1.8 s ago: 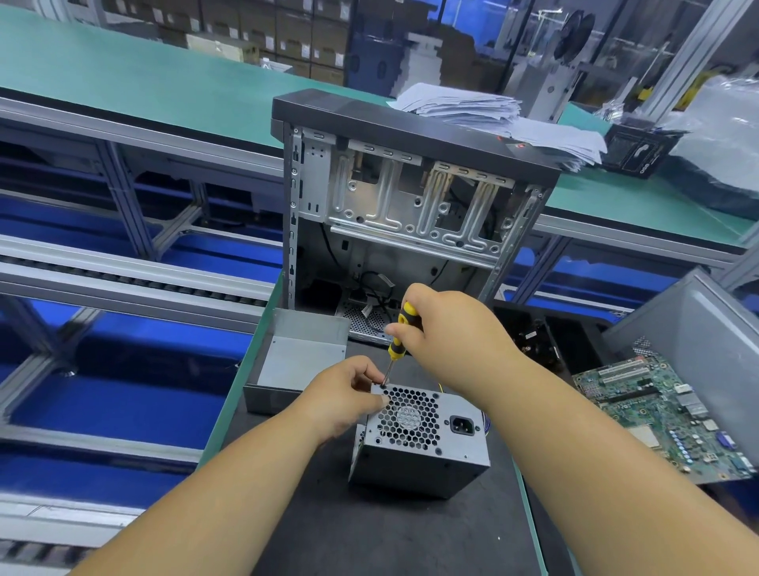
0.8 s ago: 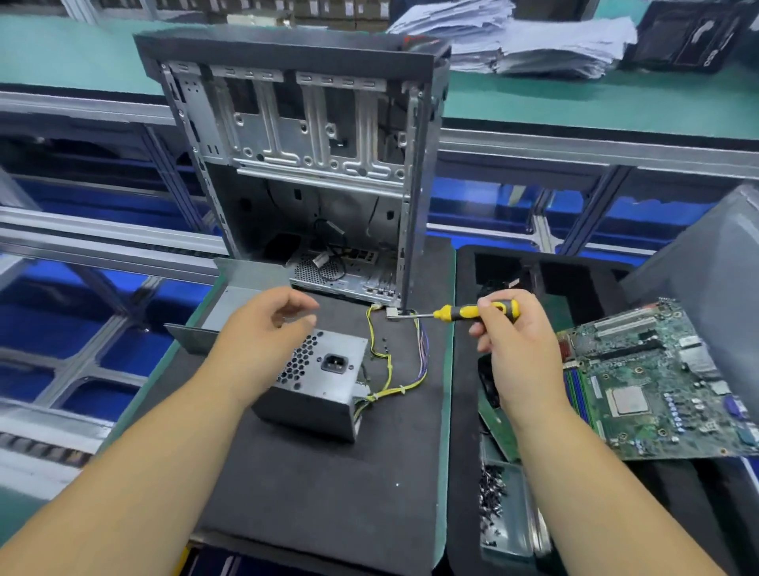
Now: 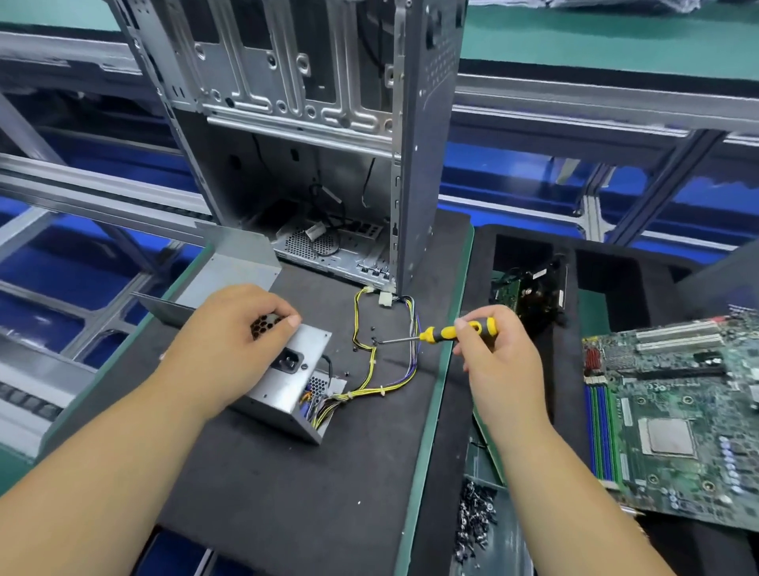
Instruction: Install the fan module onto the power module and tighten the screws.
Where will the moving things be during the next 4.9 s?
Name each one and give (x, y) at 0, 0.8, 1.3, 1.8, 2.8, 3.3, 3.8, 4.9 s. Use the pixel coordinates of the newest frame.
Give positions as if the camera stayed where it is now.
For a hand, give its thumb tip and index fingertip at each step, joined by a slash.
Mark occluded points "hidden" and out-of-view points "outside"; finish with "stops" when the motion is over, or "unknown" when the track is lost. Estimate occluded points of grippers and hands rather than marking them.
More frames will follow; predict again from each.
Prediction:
yellow and black screwdriver: (439, 335) (399, 337) (425, 249) (473, 281) (263, 233) (114, 277) (87, 303) (81, 300)
small black screw: (375, 342) (345, 354) (305, 274) (314, 299) (86, 324) outside outside (85, 357)
left hand: (293, 318)/(297, 324) (280, 309)/(289, 290) (309, 280)/(324, 268) (319, 291)/(330, 283) (177, 270)/(205, 248) (157, 330)/(163, 317) (174, 376)/(174, 355) (181, 362)/(168, 357)
right hand: (460, 323)/(461, 328) (414, 324)/(418, 328) (484, 223)/(480, 231) (552, 252)/(547, 266) (309, 179)/(317, 200) (126, 234)/(131, 239) (84, 266)/(106, 267) (70, 255)/(87, 242)

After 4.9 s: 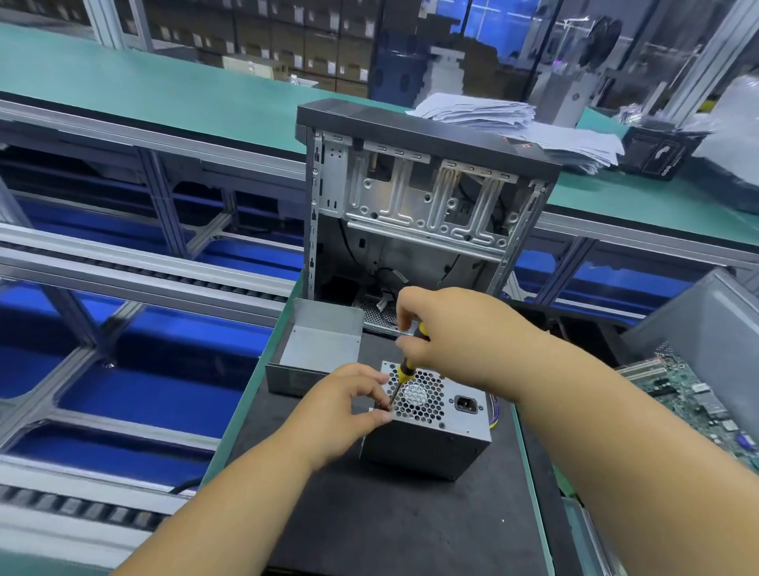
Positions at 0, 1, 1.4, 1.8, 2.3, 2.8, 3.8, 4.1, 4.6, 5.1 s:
right hand: (400, 335)/(406, 326) (392, 323)/(389, 307) (391, 333)/(389, 316) (398, 342)/(389, 326) (397, 342)/(399, 327) (386, 339)/(382, 304) (398, 341)/(378, 305) (390, 332)/(386, 306) (406, 340)/(401, 327) (386, 323)/(442, 338)

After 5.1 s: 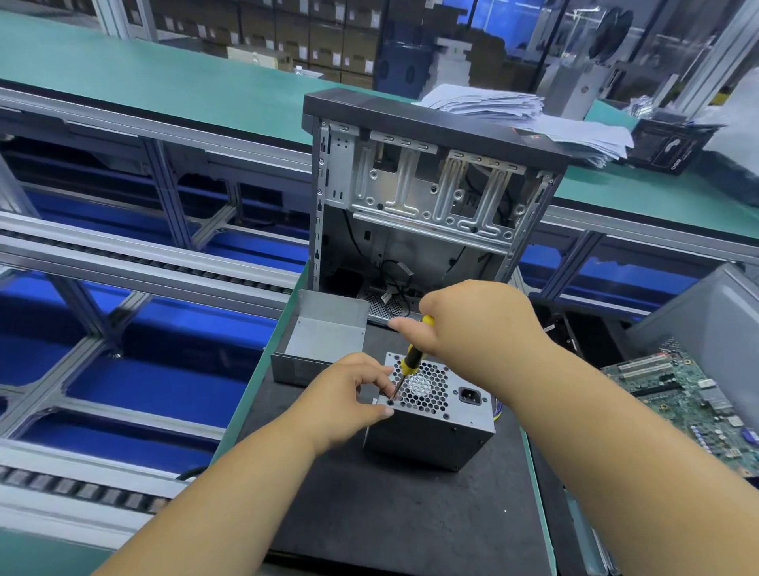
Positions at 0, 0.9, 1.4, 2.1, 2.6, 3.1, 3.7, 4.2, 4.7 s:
yellow and black screwdriver: (412, 360) (408, 361) (411, 359) (408, 359) (487, 344) (499, 365) (498, 386) (476, 411) (460, 388)
power supply unit with fan and cables: (429, 413) (429, 413) (429, 413) (429, 413) (429, 413) (433, 409) (440, 409) (435, 441) (435, 448)
small black screw: (390, 403) (390, 402) (390, 402) (389, 402) (386, 401) (383, 402) (388, 435) hidden hidden
left hand: (391, 410)/(394, 399) (393, 411)/(393, 399) (391, 410)/(393, 398) (392, 411)/(395, 399) (390, 363)/(393, 360) (414, 362)/(395, 368) (406, 396)/(407, 377) (381, 479)/(387, 448) (452, 385)/(451, 384)
right hand: (392, 313)/(448, 328) (398, 326)/(405, 329) (394, 330)/(433, 325) (395, 333)/(413, 329) (510, 355)/(510, 358) (486, 377)/(494, 390) (477, 417)/(496, 418) (485, 413)/(480, 430) (471, 406)/(467, 406)

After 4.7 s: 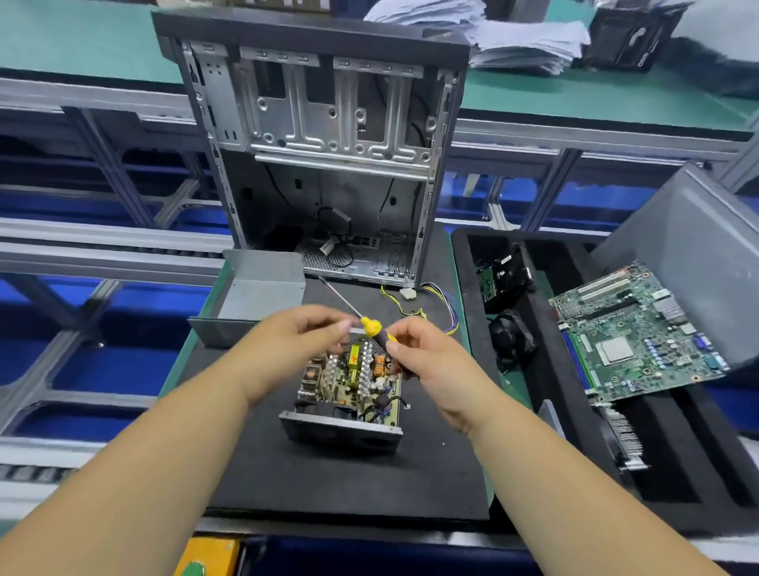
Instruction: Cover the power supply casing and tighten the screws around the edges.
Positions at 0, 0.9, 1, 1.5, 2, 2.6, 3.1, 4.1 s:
yellow and black screwdriver: (372, 328) (313, 359) (311, 362) (322, 360) (323, 363) (324, 367) (325, 365) (484, 397)
left hand: (353, 325)/(358, 325) (312, 340)/(328, 351) (312, 343)/(326, 356) (320, 347)/(333, 357) (324, 346)/(329, 362) (326, 346)/(324, 367) (327, 348)/(335, 363) (347, 359)/(360, 355)
right hand: (385, 345)/(381, 345) (404, 416)/(405, 414) (400, 420)/(403, 418) (389, 421)/(394, 422) (388, 421)/(392, 422) (388, 426)/(397, 426) (406, 410)/(402, 408) (486, 408)/(494, 408)

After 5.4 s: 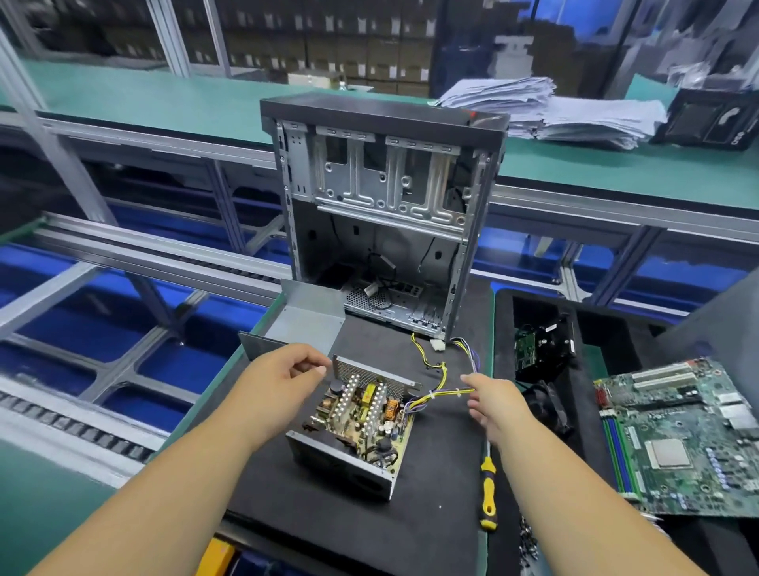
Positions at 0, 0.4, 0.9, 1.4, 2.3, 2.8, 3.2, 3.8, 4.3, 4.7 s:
power supply unit with fan and cables: (358, 425) (358, 425) (357, 426) (351, 424) (341, 439) (349, 437) (349, 437) (332, 420) (311, 423) (313, 408)
grey metal power supply cover: (298, 324) (298, 324) (298, 324) (298, 324) (298, 324) (298, 325) (300, 330) (192, 269) (225, 265) (276, 271)
left hand: (321, 369)/(332, 368) (290, 350)/(300, 348) (349, 368)/(358, 354) (343, 364)/(342, 367) (326, 376)/(317, 381) (304, 358)/(306, 329) (266, 330)/(271, 333) (127, 253)/(142, 242) (148, 254)/(169, 240) (200, 257)/(221, 244)
right hand: (460, 380)/(465, 389) (437, 368)/(467, 364) (454, 381)/(450, 382) (446, 373)/(437, 356) (391, 336)/(378, 317) (380, 343)/(379, 322) (370, 345)/(376, 318) (318, 336)/(304, 319) (271, 374)/(267, 342) (331, 289)/(341, 262)

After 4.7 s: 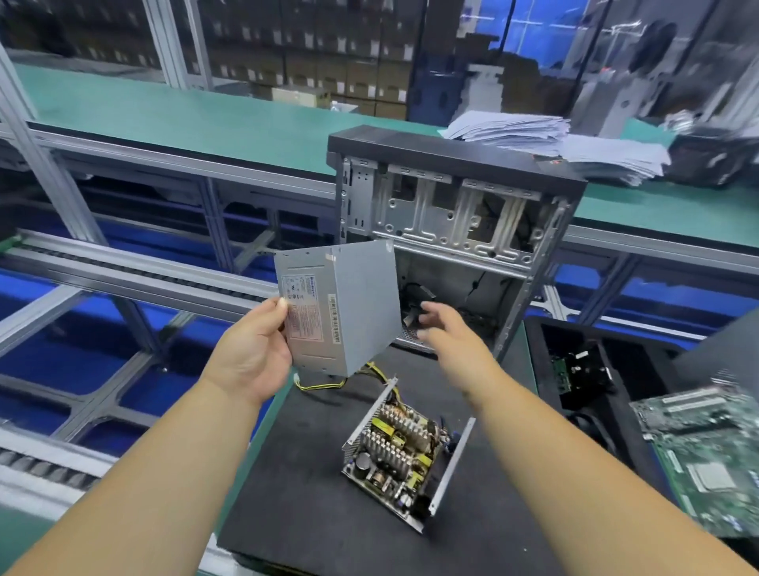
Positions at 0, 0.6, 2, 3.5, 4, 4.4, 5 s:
power supply unit with fan and cables: (403, 454) (403, 454) (441, 463) (428, 478) stops
grey metal power supply cover: (339, 308) (442, 340) (514, 379) (444, 426) stops
left hand: (287, 301)/(311, 287) (402, 321)/(424, 314) (391, 392)/(380, 396) (399, 394)/(377, 387) (402, 409)/(395, 387) (403, 409)/(395, 387) (385, 372)/(394, 393)
right hand: (417, 331)/(420, 301) (439, 363)/(496, 284) (525, 409)/(543, 303) (456, 481)/(414, 359) (452, 483)/(412, 362) (450, 478)/(411, 363) (451, 477)/(414, 364)

